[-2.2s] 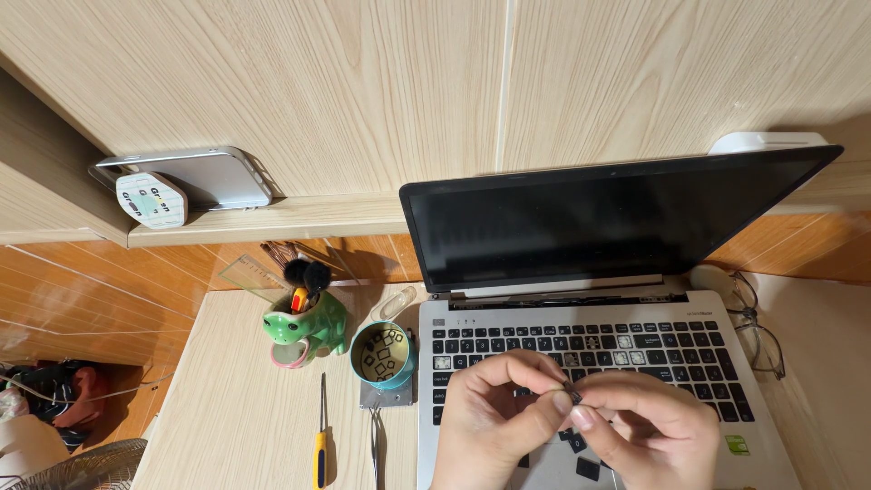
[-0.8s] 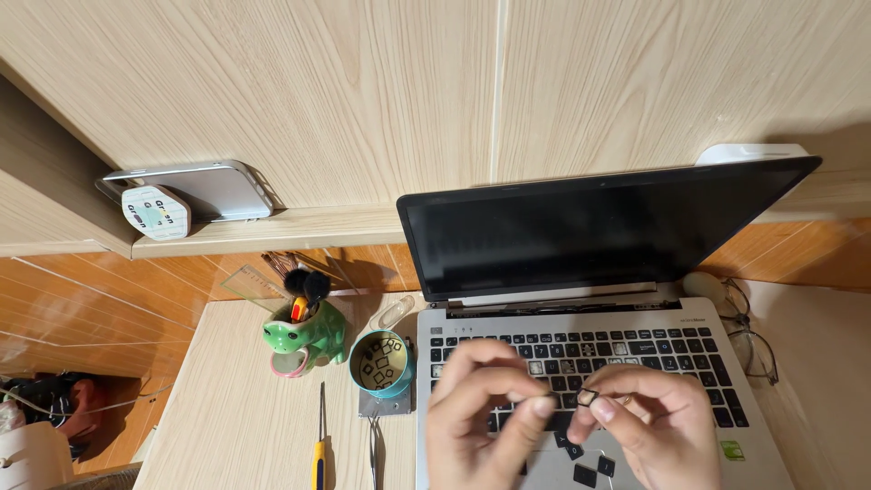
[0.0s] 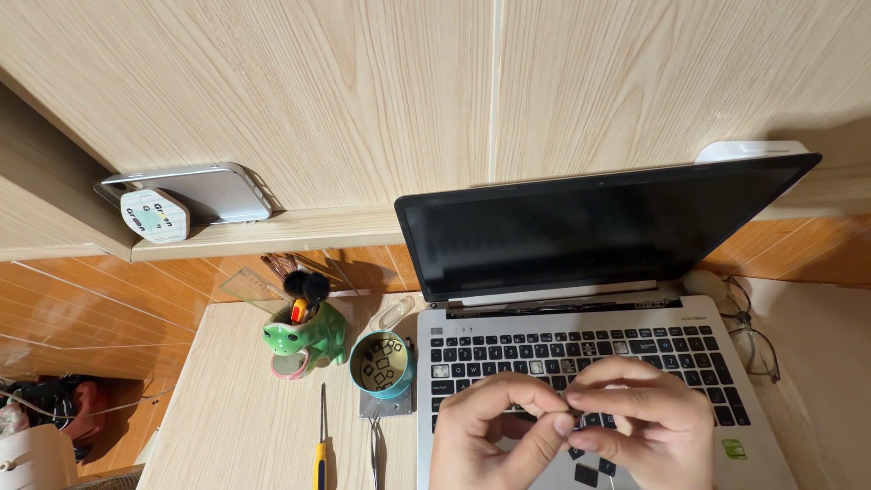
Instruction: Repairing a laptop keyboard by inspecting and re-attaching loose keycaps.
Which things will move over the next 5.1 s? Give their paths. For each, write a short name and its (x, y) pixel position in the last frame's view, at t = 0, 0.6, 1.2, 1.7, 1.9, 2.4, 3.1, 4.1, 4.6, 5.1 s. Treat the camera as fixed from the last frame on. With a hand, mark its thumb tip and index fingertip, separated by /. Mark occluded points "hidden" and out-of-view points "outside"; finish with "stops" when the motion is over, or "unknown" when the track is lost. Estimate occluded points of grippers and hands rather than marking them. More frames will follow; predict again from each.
small black plastic key hinge clip: (573, 411) (604, 460) (600, 470) (576, 382) (579, 381) (566, 389) (563, 390) (593, 408) (588, 421) (587, 413)
left hand: (566, 419)/(561, 406) (571, 456)/(564, 439) (565, 474)/(575, 460) (566, 394)/(559, 372) (570, 392)/(569, 378) (553, 395)/(549, 392) (558, 395)/(548, 392) (580, 413)/(551, 417) (571, 419)/(529, 416) (560, 398)/(551, 372)
right hand: (578, 444)/(579, 391) (629, 478)/(599, 438) (616, 484)/(597, 451) (588, 392)/(587, 367) (588, 388)/(592, 365) (578, 398)/(573, 371) (583, 401)/(568, 390) (594, 415)/(605, 414) (605, 429)/(596, 427) (597, 419)/(600, 416)

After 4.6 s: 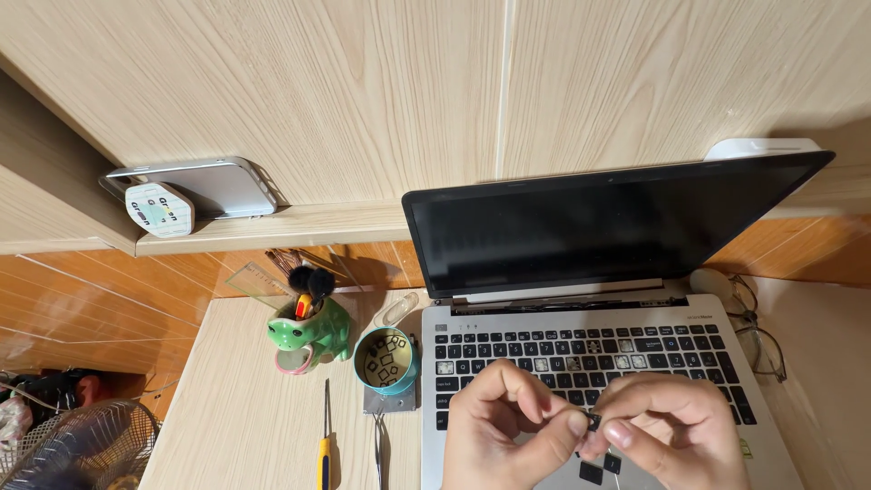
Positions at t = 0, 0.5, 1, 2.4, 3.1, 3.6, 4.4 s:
small black plastic key hinge clip: (592, 421) (591, 413) (589, 411) (499, 398) (479, 445) stops
black square keycap: (578, 446) (578, 446) (578, 446) (578, 446) (578, 446) (578, 446) (555, 437)
left hand: (575, 418)/(533, 415) (564, 397)/(556, 371) (577, 415)/(569, 413) (490, 400)/(494, 391) (476, 441)/(477, 431) outside/(474, 468) outside
right hand: (609, 429)/(600, 427) (601, 419)/(604, 416) (598, 420)/(598, 418) (685, 425)/(652, 413) (654, 464)/(652, 446) (689, 442)/(701, 420) (571, 443)/(574, 432)

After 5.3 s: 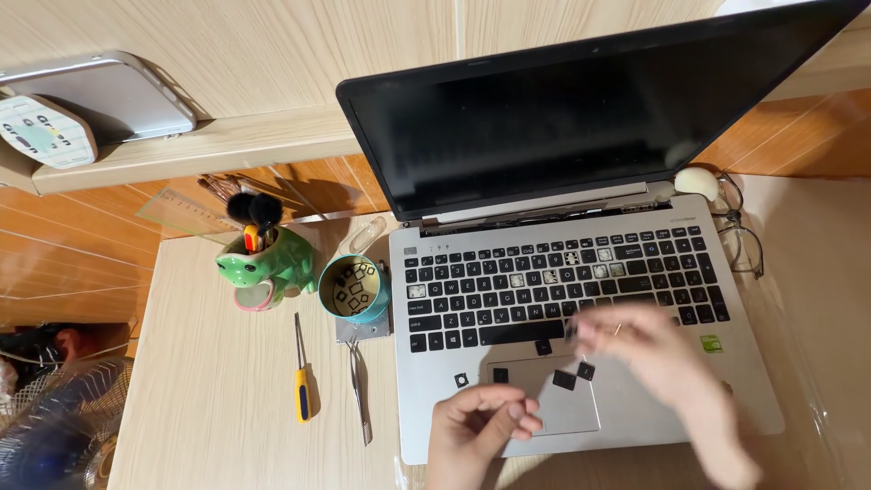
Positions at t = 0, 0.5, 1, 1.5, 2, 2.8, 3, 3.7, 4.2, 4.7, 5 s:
small black plastic key hinge clip: (461, 380) (461, 380) (461, 380) (458, 372) (461, 385) (548, 390) (553, 371) (537, 369) (544, 388) (552, 393) (549, 393)
black square keycap: (572, 331) (573, 256) (568, 252) (569, 252) (568, 251) (565, 350) (568, 368) (572, 381) (574, 380) (569, 389) (567, 391)
left hand: (516, 407)/(522, 394) (517, 427)/(523, 419) (446, 389)/(446, 370) (452, 387)/(454, 372) (456, 394)/(458, 381) (530, 387)/(528, 357) (546, 386)/(542, 353) (536, 383)/(532, 359) (542, 400)/(529, 381) (549, 403)/(543, 388) (548, 401)/(543, 386)
right hand: (588, 331)/(576, 322) (576, 256)/(579, 249) (572, 264)/(573, 241) (569, 264)/(569, 241) (579, 268)/(571, 253) (584, 343)/(580, 330) (589, 359)/(585, 347) (590, 407)/(572, 361) (599, 406)/(572, 354) (586, 421)/(565, 365) (579, 421)/(564, 369)

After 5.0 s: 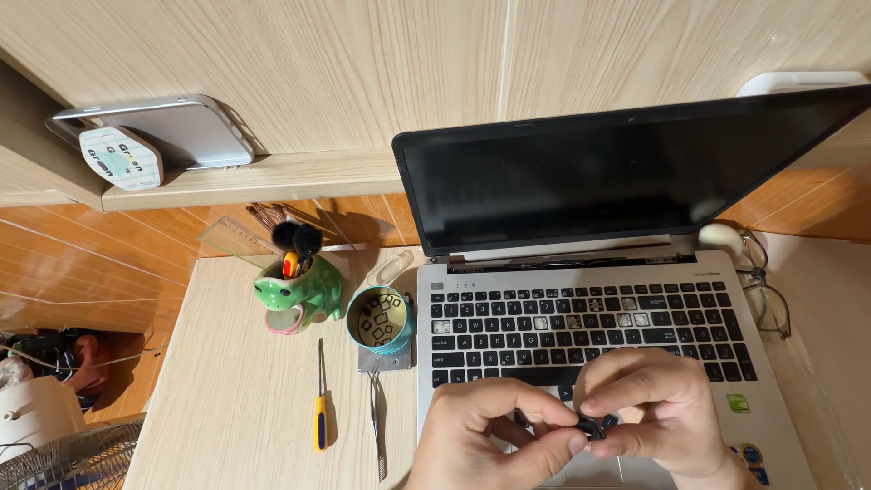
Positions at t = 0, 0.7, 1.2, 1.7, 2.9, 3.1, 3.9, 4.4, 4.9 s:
black square keycap: (592, 427) (589, 430) (589, 435) (584, 427) (585, 384) (582, 385) (587, 379) (590, 381) (583, 358)
left hand: (573, 436)/(568, 420) (571, 440)/(565, 428) (573, 445)/(568, 432) (568, 433)/(558, 424) (570, 396)/(572, 382) (570, 393)/(567, 383) (574, 381)/(577, 371) (586, 398)/(572, 394) (575, 370)/(579, 368)
right hand: (600, 457)/(587, 406) (597, 459)/(586, 408) (595, 464)/(588, 417) (587, 452)/(586, 408) (600, 391)/(606, 374) (595, 393)/(600, 375) (600, 378)/(604, 373) (599, 385)/(609, 381) (603, 363)/(603, 368)

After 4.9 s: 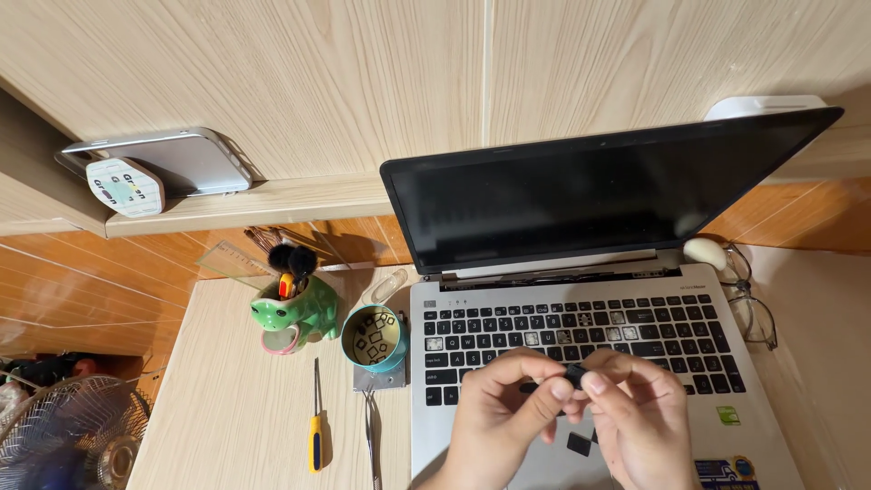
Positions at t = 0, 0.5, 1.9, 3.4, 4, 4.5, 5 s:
black square keycap: (574, 374) (565, 407) (594, 416) (550, 353) (606, 293) (608, 306) (609, 309)
left hand: (564, 387)/(568, 385) (554, 411)/(542, 413) (572, 421)/(575, 412) (548, 364)/(551, 357) (599, 289)/(602, 285) (603, 304)/(601, 300) (604, 306)/(602, 304)
right hand: (596, 378)/(596, 383) (571, 425)/(600, 441) (602, 408)/(611, 426) (560, 359)/(562, 353) (657, 329)/(637, 302) (647, 345)/(619, 313) (648, 349)/(620, 314)

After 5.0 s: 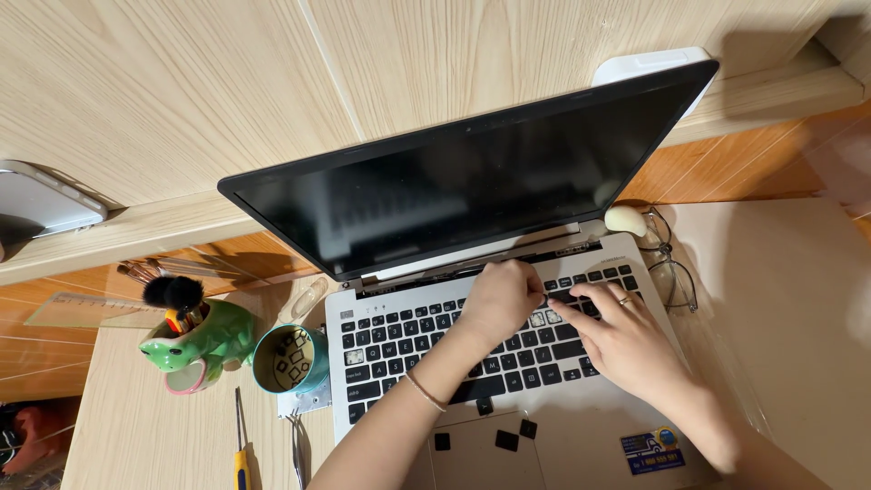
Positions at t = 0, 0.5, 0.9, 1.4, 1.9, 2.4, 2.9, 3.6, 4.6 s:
left hand: (539, 298)/(537, 295) (509, 312)/(527, 290) (523, 339)/(531, 303) (524, 327)/(538, 312) (442, 352)/(475, 315) (409, 382)/(435, 350) (399, 372)/(416, 354) stops
right hand: (587, 336)/(555, 304) (589, 337)/(555, 299) (582, 341)/(553, 302) (570, 339)/(557, 325) (578, 336)/(546, 305) (575, 322)/(547, 316) (550, 306)/(544, 296) (563, 326)/(555, 321) (548, 298)/(546, 289)

